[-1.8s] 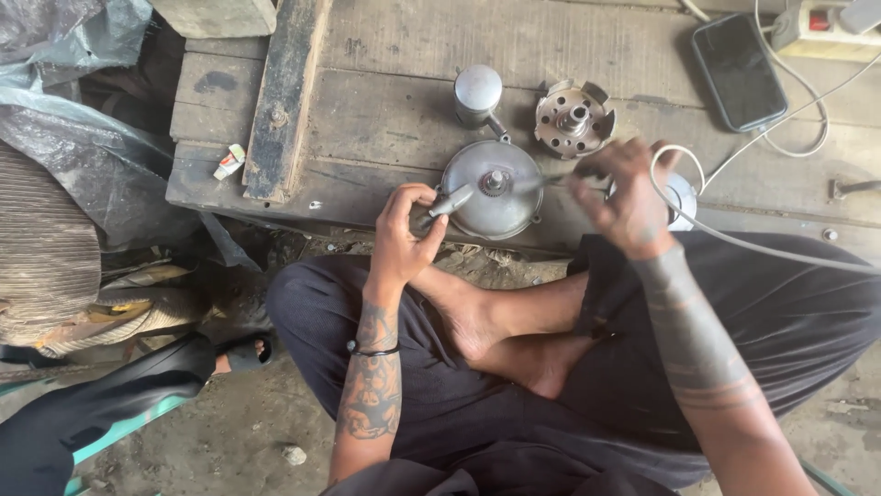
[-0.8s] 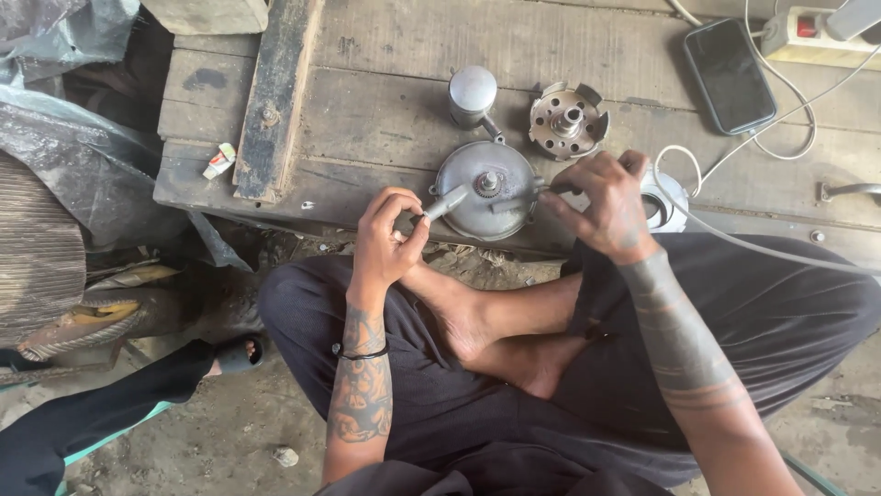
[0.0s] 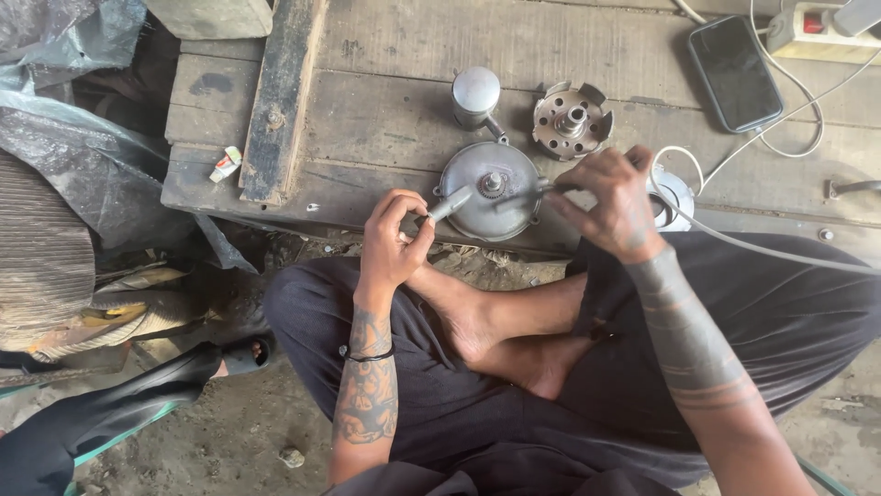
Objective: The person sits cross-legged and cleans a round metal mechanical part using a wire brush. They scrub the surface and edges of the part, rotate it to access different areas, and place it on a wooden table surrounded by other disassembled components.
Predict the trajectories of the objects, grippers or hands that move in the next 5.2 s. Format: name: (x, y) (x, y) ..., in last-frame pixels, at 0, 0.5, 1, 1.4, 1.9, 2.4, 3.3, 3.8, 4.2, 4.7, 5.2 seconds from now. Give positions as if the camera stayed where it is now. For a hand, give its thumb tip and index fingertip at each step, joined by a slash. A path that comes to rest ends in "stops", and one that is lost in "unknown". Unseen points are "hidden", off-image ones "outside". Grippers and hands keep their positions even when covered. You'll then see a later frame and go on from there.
small dark wire brush: (545, 193) (561, 178) (554, 187) (559, 181) (556, 187) (539, 209) (548, 199) (557, 175) (556, 177) (546, 188) (524, 221)
right hand: (547, 196)/(557, 188) (569, 178)/(580, 169) (566, 182)/(572, 180) (575, 182)/(583, 176) (566, 189)/(577, 183) (541, 207)/(553, 201) (551, 206)/(558, 196) (570, 175)/(578, 172) (566, 179)/(573, 170) (555, 194)/(556, 185) (528, 222)/(535, 213)

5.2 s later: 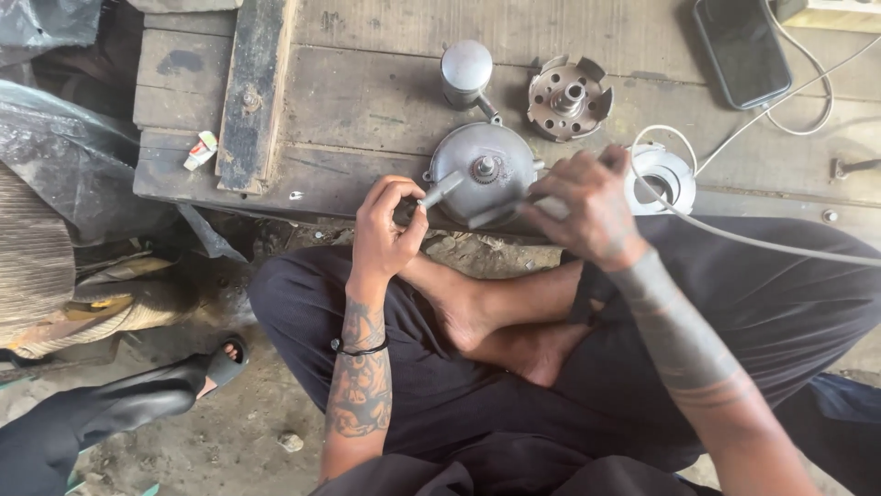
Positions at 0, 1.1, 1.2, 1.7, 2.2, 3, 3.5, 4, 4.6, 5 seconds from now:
round metal housing cover with shaft and spout: (482, 175) (476, 176) (470, 168) (468, 140) stops
small dark wire brush: (519, 205) (537, 175) (537, 182) (520, 184) (537, 125) (528, 135) (518, 156) (534, 122) (529, 128) (500, 170)
left hand: (421, 202)/(425, 199) (440, 198)/(434, 174) (432, 190)/(426, 165) (431, 160)/(420, 135) (447, 146)/(439, 123) (443, 128)/(439, 123) (441, 136)/(437, 122) stops
right hand: (523, 206)/(530, 196) (541, 181)/(556, 170) (544, 184)/(556, 177) (527, 183)/(535, 176) (547, 118)/(555, 112) (529, 138)/(536, 129) (513, 163)/(527, 150) (541, 110)/(552, 102) (532, 126)/(544, 112) (503, 165)/(513, 155)

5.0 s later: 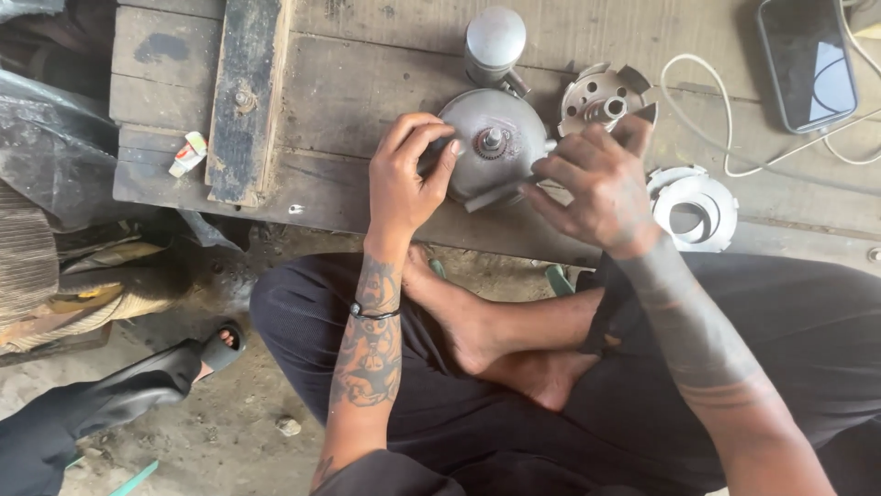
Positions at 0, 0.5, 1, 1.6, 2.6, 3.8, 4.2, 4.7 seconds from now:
round metal housing cover with shaft and spout: (490, 147) (490, 147) (495, 144) (490, 146) (489, 150) (493, 148) (481, 167) (488, 179)
small dark wire brush: (523, 185) (547, 156) (565, 133) (562, 132) (535, 174) (573, 139) (558, 152) (555, 163)
left hand: (455, 149)/(452, 133) (454, 139)/(453, 136) (459, 138)/(458, 134) (454, 139)/(453, 135) (453, 148)/(451, 137) (458, 149)/(449, 131) (465, 196)/(446, 146) (477, 196)/(462, 144)
right hand: (526, 180)/(539, 170) (546, 164)/(559, 146) (577, 123)/(591, 117) (569, 122)/(591, 117) (537, 179)/(551, 164) (588, 136)/(599, 141) (574, 166)/(560, 150) (579, 176)/(544, 149)

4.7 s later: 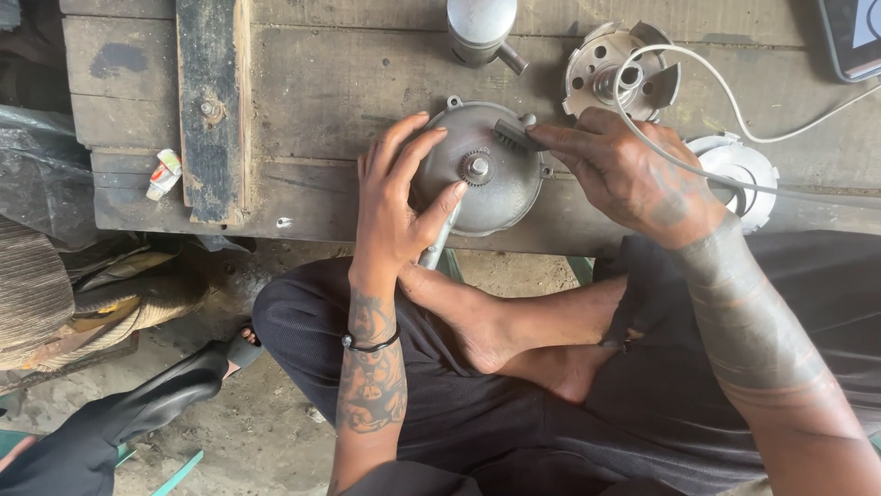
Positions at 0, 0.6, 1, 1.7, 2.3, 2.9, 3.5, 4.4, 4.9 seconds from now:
small dark wire brush: (551, 143) (552, 160) (548, 166) (549, 167) (562, 153) (537, 163) (537, 167) (568, 145) (560, 144)
left hand: (466, 188)/(445, 131) (462, 187)/(443, 131) (461, 186)/(442, 132) (461, 186)/(442, 133) (464, 188)/(453, 140) (470, 184)/(470, 156) stops
right hand: (579, 156)/(537, 129) (576, 168)/(539, 145) (569, 168)/(531, 148) (565, 180)/(538, 165) (582, 162)/(558, 149) (538, 169)/(523, 155) (542, 175)/(525, 165) (575, 154)/(556, 143) (549, 176)/(519, 159)

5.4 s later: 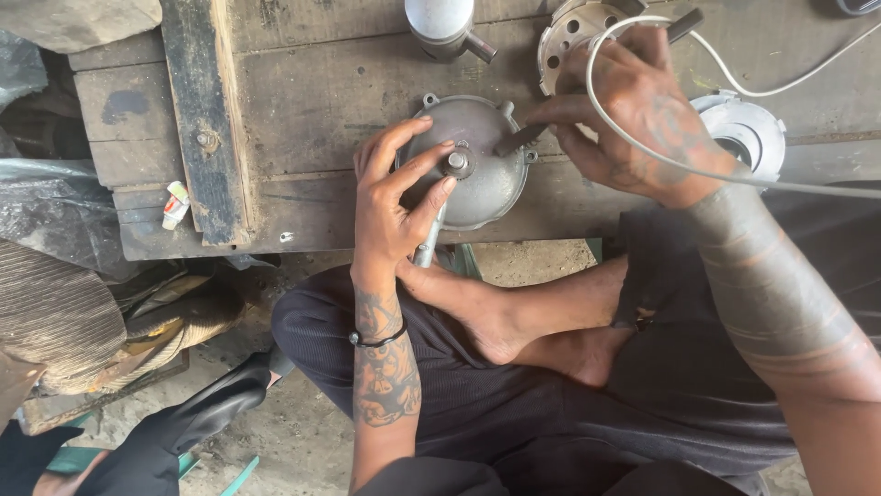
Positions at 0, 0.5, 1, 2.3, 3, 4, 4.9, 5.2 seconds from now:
round metal housing cover with shaft and spout: (460, 163) (464, 162) (469, 159) (436, 203) (452, 148) (448, 160) (440, 138) (433, 143)
small dark wire brush: (560, 114) (555, 123) (561, 121) (499, 156) (513, 197) (536, 72) (513, 153) (514, 144)
left hand: (457, 184)/(455, 149) (473, 180)/(466, 156) (469, 180)/(471, 145) (403, 233)/(390, 196) (443, 215)/(410, 186) (440, 223)/(413, 189) (439, 201)/(405, 169) (425, 198)/(396, 173)
right hand: (567, 132)/(532, 120) (561, 139)/(530, 122) (566, 135)/(535, 120) (525, 163)/(496, 149) (531, 204)/(508, 196) (562, 88)/(558, 73) (518, 154)/(514, 139) (521, 147)/(519, 130)

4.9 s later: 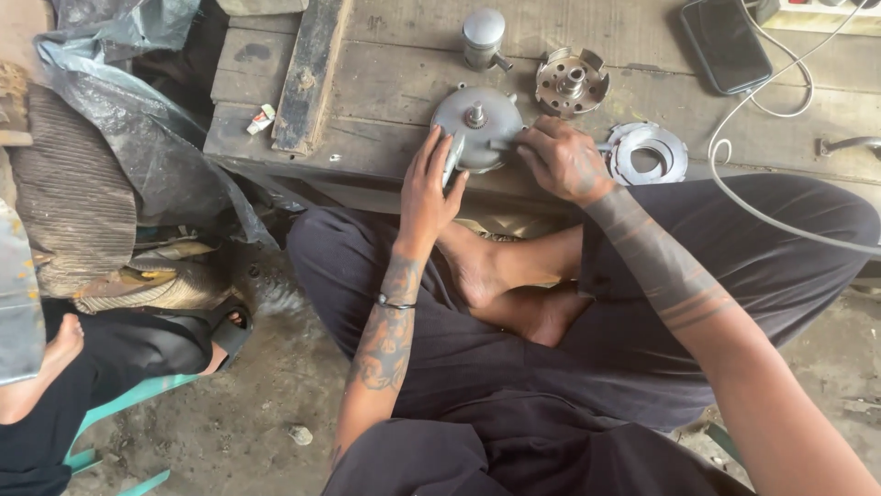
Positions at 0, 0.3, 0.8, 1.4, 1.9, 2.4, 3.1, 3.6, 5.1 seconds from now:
round metal housing cover with shaft and spout: (476, 128) (472, 128) (468, 138) (475, 137) (479, 131) (477, 146) (462, 142) (471, 148) (470, 147)
small dark wire brush: (522, 145) (524, 139) (545, 134) (560, 108) (544, 130) (538, 140) (522, 144) (534, 150) (531, 159)
left hand: (465, 174)/(452, 136) (458, 165)/(446, 136) (462, 174)/(440, 146) (462, 160)/(439, 129) (469, 165)/(446, 121) (430, 182)/(445, 123) (446, 134)/(449, 115) (427, 169)/(423, 145) (469, 170)/(466, 141)
right hand: (525, 145)/(524, 136) (528, 141)/(528, 131) (540, 140)/(538, 130) (558, 131)/(557, 110) (545, 140)/(542, 129) (544, 141)/(538, 130) (519, 147)/(522, 137) (530, 150)/(532, 148) (528, 165)/(533, 160)

